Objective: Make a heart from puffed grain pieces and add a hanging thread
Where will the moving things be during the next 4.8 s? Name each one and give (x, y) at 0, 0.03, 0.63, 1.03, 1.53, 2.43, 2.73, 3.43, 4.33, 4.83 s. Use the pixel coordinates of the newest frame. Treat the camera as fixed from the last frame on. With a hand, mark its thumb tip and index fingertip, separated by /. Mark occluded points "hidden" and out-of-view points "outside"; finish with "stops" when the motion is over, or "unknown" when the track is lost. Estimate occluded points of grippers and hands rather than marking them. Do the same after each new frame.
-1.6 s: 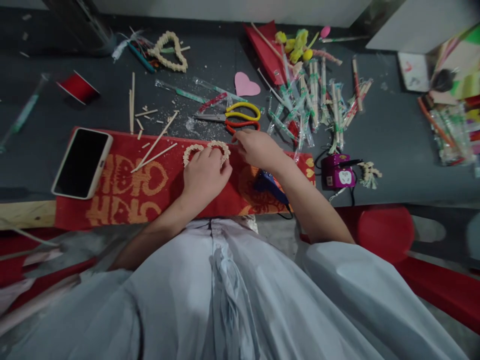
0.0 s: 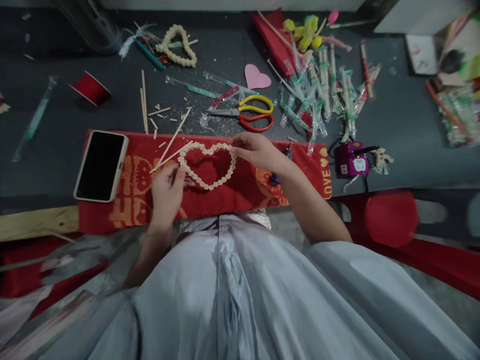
large puffed grain heart: (208, 165) (210, 165) (222, 165) stops
length of thin red thread: hidden hidden hidden hidden hidden (171, 89) (193, 103) (251, 173) (218, 164) (220, 171)
left hand: (185, 165)/(183, 169) (189, 164)/(185, 168) (197, 170)/(196, 163) (182, 161)/(183, 166) (141, 136)/(144, 138) (124, 8)/(124, 8) outside (81, 64)/(77, 60) (216, 171)/(212, 172) (215, 180)/(216, 178)
right hand: (227, 150)/(226, 148) (230, 151)/(228, 148) (244, 153)/(237, 152) (245, 150)/(248, 161) (226, 155)/(230, 165) (195, 134)/(196, 147) (233, 146)/(233, 152) (257, 177)/(253, 170) (217, 168)/(216, 157) (218, 168)/(217, 164)

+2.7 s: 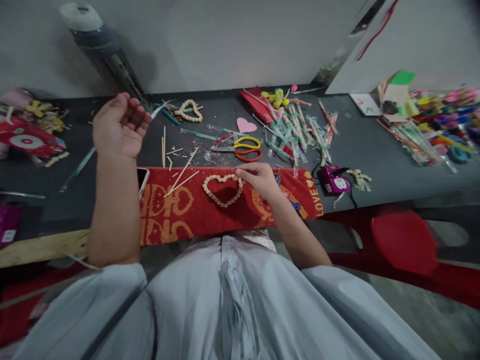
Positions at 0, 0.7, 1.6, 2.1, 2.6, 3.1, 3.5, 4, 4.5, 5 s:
length of thin red thread: (203, 145) (247, 191) (220, 185) (222, 191) (254, 181) (244, 192) (236, 199) (237, 199) (231, 199) (228, 203)
left hand: (122, 96)/(127, 96) (134, 127)/(132, 125) (219, 190)/(216, 192) (218, 199)/(220, 198) (228, 213)/(219, 215) (229, 227)/(228, 224) (243, 203)/(240, 203) (243, 204)/(233, 209) (224, 203)/(225, 208) (223, 198)/(222, 203)
right hand: (231, 171)/(232, 176) (252, 193)/(248, 189) (220, 186)/(219, 180) (220, 186)/(220, 185) (264, 170)/(266, 178) (245, 187)/(251, 191) (229, 200)/(235, 200) (239, 193)/(239, 197) (232, 194)/(236, 198) (222, 210)/(231, 204)

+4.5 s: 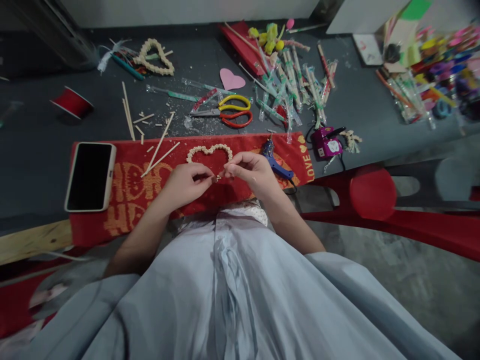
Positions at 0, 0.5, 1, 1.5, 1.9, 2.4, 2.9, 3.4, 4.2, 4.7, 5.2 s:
length of thin red thread: (220, 174) (217, 179) (217, 177) (216, 178) (213, 176) (219, 168) (217, 168) (243, 172) (243, 181) (243, 177) (244, 174)
left hand: (212, 179)/(214, 184) (210, 173)/(210, 179) (212, 160)/(221, 154) (209, 177)/(218, 179) (208, 174)/(209, 177) (218, 174)/(216, 168) (216, 169)/(208, 171) (215, 169)/(215, 171) (211, 169)/(213, 172) (209, 167)/(207, 170) (208, 170)/(213, 164)
right hand: (221, 168)/(225, 171) (210, 187)/(220, 179) (211, 181)/(216, 183) (215, 177)/(215, 181) (212, 179)/(213, 180) (212, 166)/(220, 169) (210, 169)/(219, 171) (215, 169)/(216, 172) (213, 174)/(216, 179) (215, 173)/(217, 176) (215, 170)/(219, 171)

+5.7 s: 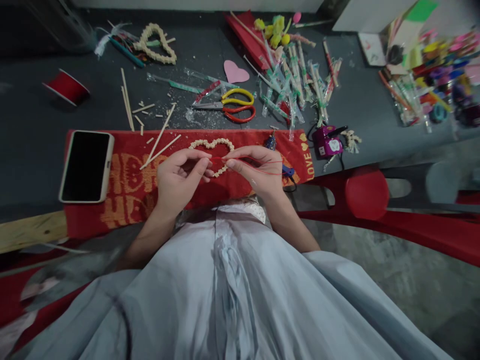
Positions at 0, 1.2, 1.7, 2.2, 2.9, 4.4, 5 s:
length of thin red thread: (247, 164) (256, 162) (253, 157) (252, 152) (253, 147) (257, 144) (255, 153)
left hand: (210, 157)/(208, 157) (218, 163)/(219, 164) (214, 162)/(217, 165) (214, 164)/(214, 164) (206, 159)/(207, 160) (215, 166)/(217, 160) (219, 174)/(220, 163)
right hand: (220, 162)/(224, 161) (223, 160)/(232, 158) (234, 154)/(239, 154) (237, 148)/(242, 152) (242, 143)/(245, 147) (239, 136)/(246, 145) (237, 151)/(249, 154)

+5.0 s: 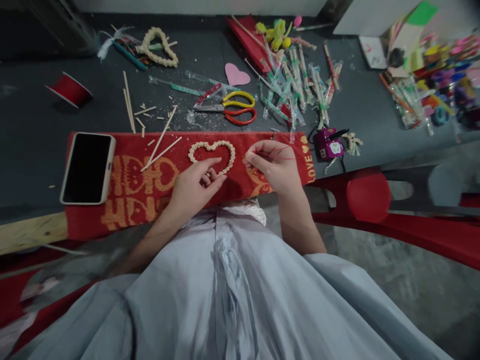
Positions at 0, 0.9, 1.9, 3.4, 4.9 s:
length of thin red thread: (256, 156) (254, 158) (255, 155) (248, 149) (263, 101)
left hand: (220, 176)/(221, 166) (223, 175)/(221, 178) (232, 173)/(221, 181) (214, 178)/(203, 177) (244, 111)/(242, 111)
right hand: (237, 154)/(250, 156) (233, 155)/(245, 156) (236, 146)/(246, 151) (264, 127)/(267, 139) (269, 94)/(273, 115)

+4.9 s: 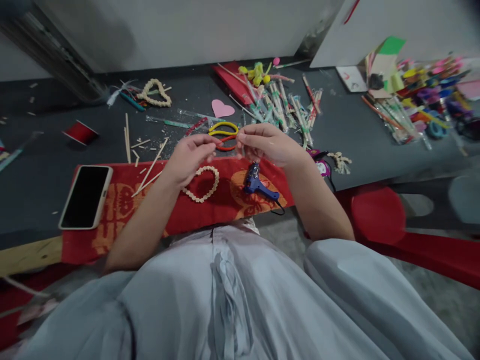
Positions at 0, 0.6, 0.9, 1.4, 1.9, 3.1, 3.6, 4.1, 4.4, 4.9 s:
length of thin red thread: (230, 139) (245, 136) (234, 141) (230, 148) (221, 152) (231, 157) (233, 156) (236, 159) (228, 155) (207, 144)
left hand: (218, 146)/(216, 146) (231, 139)/(219, 152) (217, 140)/(205, 154) (211, 136)/(206, 145) (205, 141)/(205, 150) (232, 187)/(222, 178) (227, 183)/(218, 183) (223, 191)/(219, 190) (217, 193)/(215, 188) (217, 165)/(210, 170)
right hand: (229, 137)/(240, 150) (268, 122)/(267, 139) (254, 135)/(257, 149) (256, 159)/(254, 155) (257, 193)/(262, 174) (242, 125)/(231, 135) (245, 128)/(230, 139) (265, 120)/(244, 129) (236, 124)/(226, 129) (196, 119)/(196, 134)

